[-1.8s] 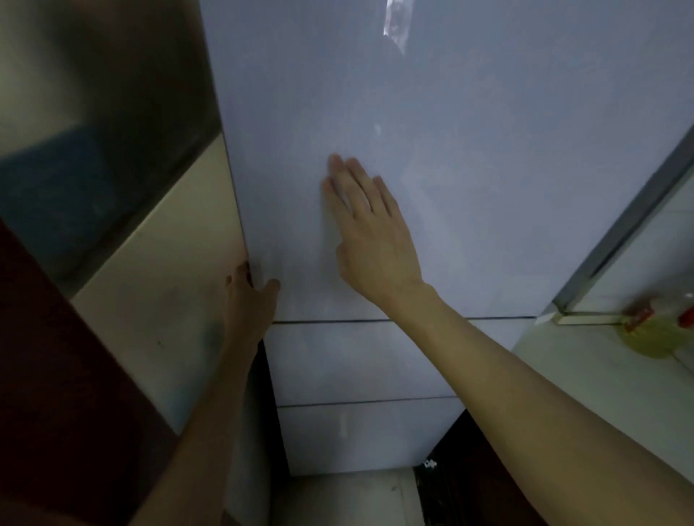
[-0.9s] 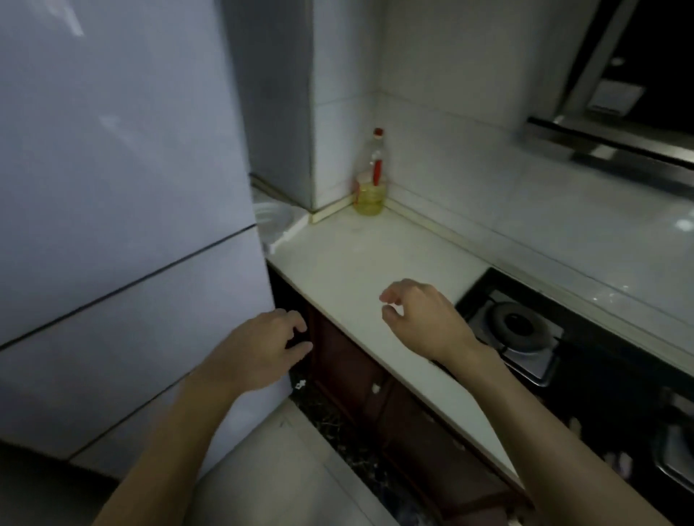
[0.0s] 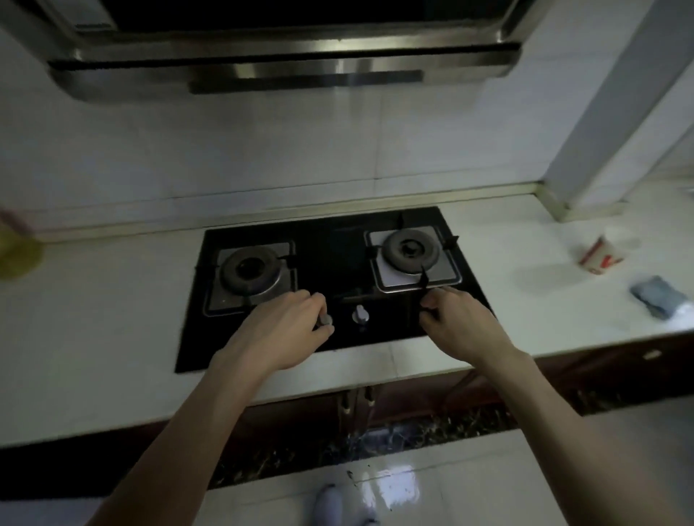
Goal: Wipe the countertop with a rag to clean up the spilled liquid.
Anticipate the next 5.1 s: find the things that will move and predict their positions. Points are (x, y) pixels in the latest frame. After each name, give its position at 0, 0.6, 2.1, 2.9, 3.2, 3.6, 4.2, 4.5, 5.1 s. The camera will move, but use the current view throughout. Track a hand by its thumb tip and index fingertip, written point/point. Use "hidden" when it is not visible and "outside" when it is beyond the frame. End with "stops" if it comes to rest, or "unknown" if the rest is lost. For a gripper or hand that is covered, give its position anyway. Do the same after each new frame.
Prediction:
white paper cup with red logo: (607, 252) (607, 252) (607, 252) (607, 252) (601, 246) (594, 244) (546, 178) (529, 180) (535, 185)
left hand: (339, 316)/(332, 301) (509, 335)/(498, 320) (679, 257)/(658, 252) (613, 245)/(595, 247) (614, 253)/(591, 241) (604, 251)/(590, 240) (552, 191)/(547, 175) (536, 195)/(524, 182) (560, 200)/(559, 191)
right hand: (425, 309)/(426, 310) (607, 379)/(604, 382) outside (639, 242)/(628, 211) (621, 255)/(608, 218) (606, 247)/(597, 212) (549, 187)/(550, 158) (530, 187)/(533, 161) (590, 180)/(585, 168)

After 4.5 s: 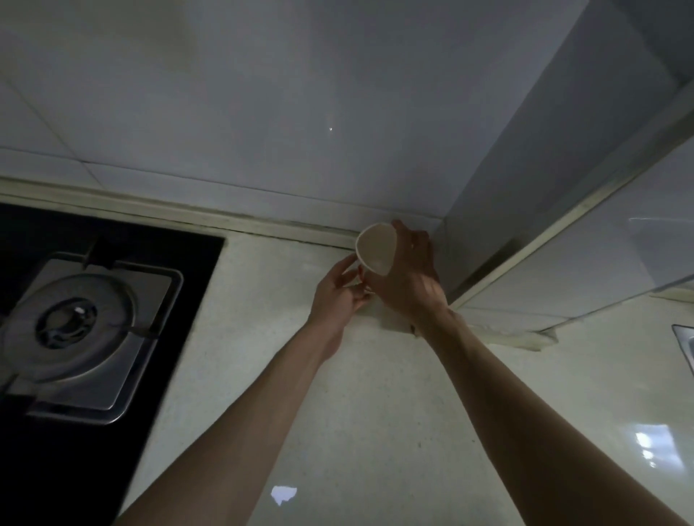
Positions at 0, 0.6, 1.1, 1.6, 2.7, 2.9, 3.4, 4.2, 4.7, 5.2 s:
white paper cup with red logo: (376, 254) (386, 270) stops
blue rag: outside outside outside outside outside outside outside (651, 332) (642, 308) (665, 422)
left hand: (364, 293)/(361, 257) (359, 342)/(375, 318) outside outside outside outside outside (670, 486)/(655, 441) (670, 491)/(662, 441) outside/(667, 513)
right hand: (362, 273)/(395, 221) (437, 323)/(447, 287) outside outside outside outside outside (643, 367)/(649, 326) (632, 334)/(639, 294) (668, 484)/(664, 419)

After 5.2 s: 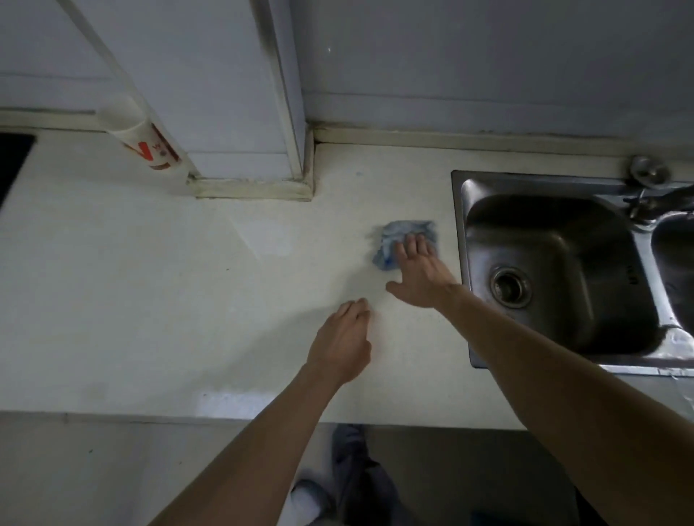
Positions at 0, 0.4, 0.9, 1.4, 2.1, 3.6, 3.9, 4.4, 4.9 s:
blue rag: (404, 244) (393, 369) (370, 377) (371, 234) (378, 153) (301, 378) (279, 395) (264, 296) (276, 209)
left hand: (359, 332)/(366, 300) (328, 407)/(338, 390) (309, 398)/(322, 391) (329, 317)/(334, 286) (329, 287)/(336, 259) (231, 440)/(238, 414) (222, 440)/(235, 408) (189, 388)/(212, 355) (166, 359)/(178, 318)
right hand: (384, 285)/(395, 238) (372, 416)/(388, 356) (343, 422)/(361, 365) (354, 270)/(364, 227) (352, 173)/(378, 143) (287, 431)/(281, 370) (256, 446)/(259, 384) (251, 337)/(250, 285) (256, 223)/(267, 193)

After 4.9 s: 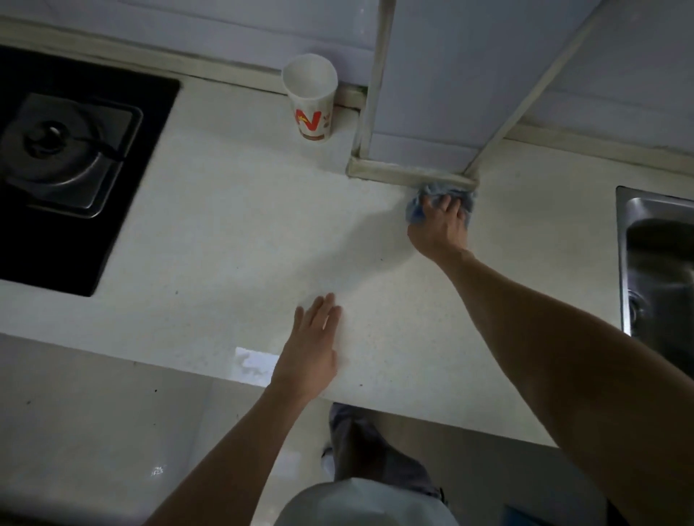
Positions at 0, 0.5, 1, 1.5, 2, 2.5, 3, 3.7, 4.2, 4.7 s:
blue rag: (440, 206) (361, 193) (421, 266) (350, 372) (342, 327) (362, 211) (362, 200) (253, 369) (277, 312) (313, 174)
left hand: (326, 346)/(335, 305) (332, 339)/(339, 297) (310, 388)/(324, 353) (285, 416)/(300, 375) (269, 383)/(284, 346) (266, 341)/(284, 317) (251, 342)/(283, 313) (199, 389)/(224, 353) (209, 330)/(226, 320) (232, 273)/(247, 239)
right hand: (418, 218)/(430, 186) (336, 218)/(347, 177) (396, 300)/(405, 253) (316, 410)/(334, 355) (316, 364)/(328, 310) (336, 247)/(347, 200) (333, 239)/(348, 190) (206, 396)/(245, 349) (246, 349)/(264, 295) (291, 211)/(299, 163)

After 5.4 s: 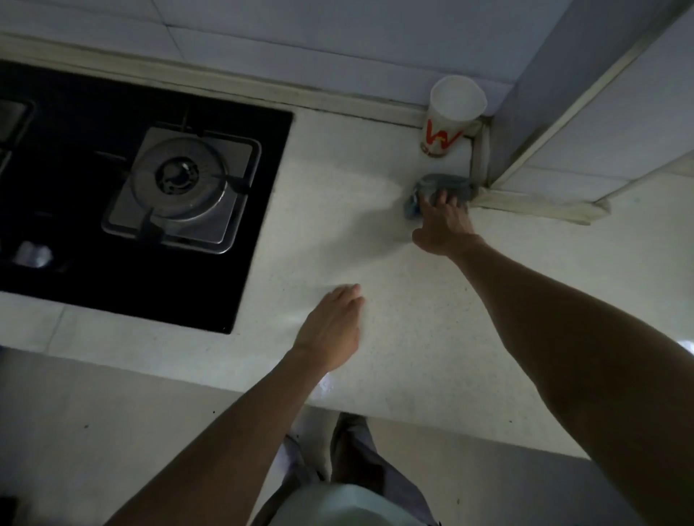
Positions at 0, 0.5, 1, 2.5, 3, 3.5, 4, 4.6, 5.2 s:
blue rag: (439, 194) (414, 320) (344, 398) (391, 130) (366, 157) (321, 281) (248, 387) (256, 320) (296, 185)
left hand: (357, 314)/(366, 286) (296, 405)/(312, 379) (281, 412)/(294, 381) (326, 281)/(331, 253) (319, 263)/(330, 232) (240, 364)/(257, 348) (201, 390)/(211, 372) (203, 383)/(214, 359) (271, 310)/(279, 277)
right hand: (414, 236)/(421, 189) (392, 364)/(398, 309) (305, 430)/(328, 377) (369, 152)/(380, 127) (345, 193)/(353, 148) (298, 329)/(304, 274) (194, 426)/(243, 365) (208, 346)/(246, 300) (267, 211)/(281, 172)

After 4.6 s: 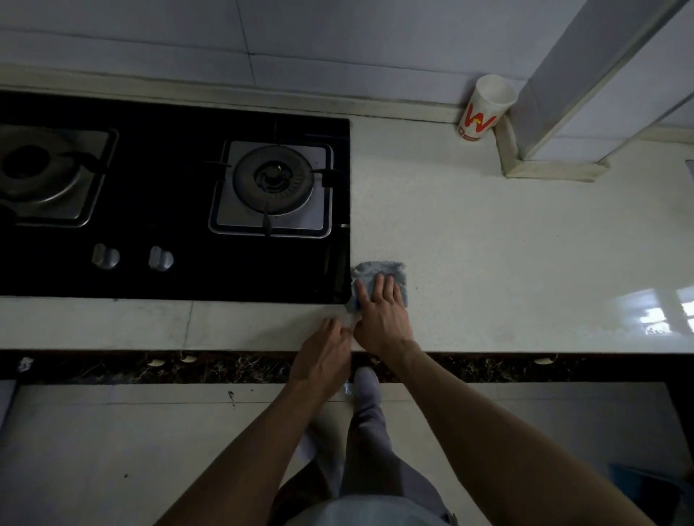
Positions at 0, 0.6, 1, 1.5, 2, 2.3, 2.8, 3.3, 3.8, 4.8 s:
blue rag: (378, 285) (375, 176) (372, 126) (392, 126) (400, 155) (389, 198) (434, 294) (484, 315) (630, 284) (575, 248)
left hand: (351, 343)/(350, 324) (384, 278)/(380, 251) (380, 268)/(373, 243) (387, 252)/(383, 222) (384, 255)/(382, 230) (388, 286)/(387, 263) (401, 352)/(400, 324) (455, 345)/(457, 327) (549, 310)/(547, 300) (552, 316)/(555, 285)
right hand: (343, 314)/(361, 272) (354, 201)/(358, 168) (359, 150)/(359, 122) (389, 151)/(384, 120) (386, 191)/(386, 151) (384, 236)/(372, 196) (424, 334)/(417, 287) (486, 355)/(468, 314) (638, 318)/(616, 280) (586, 268)/(563, 247)

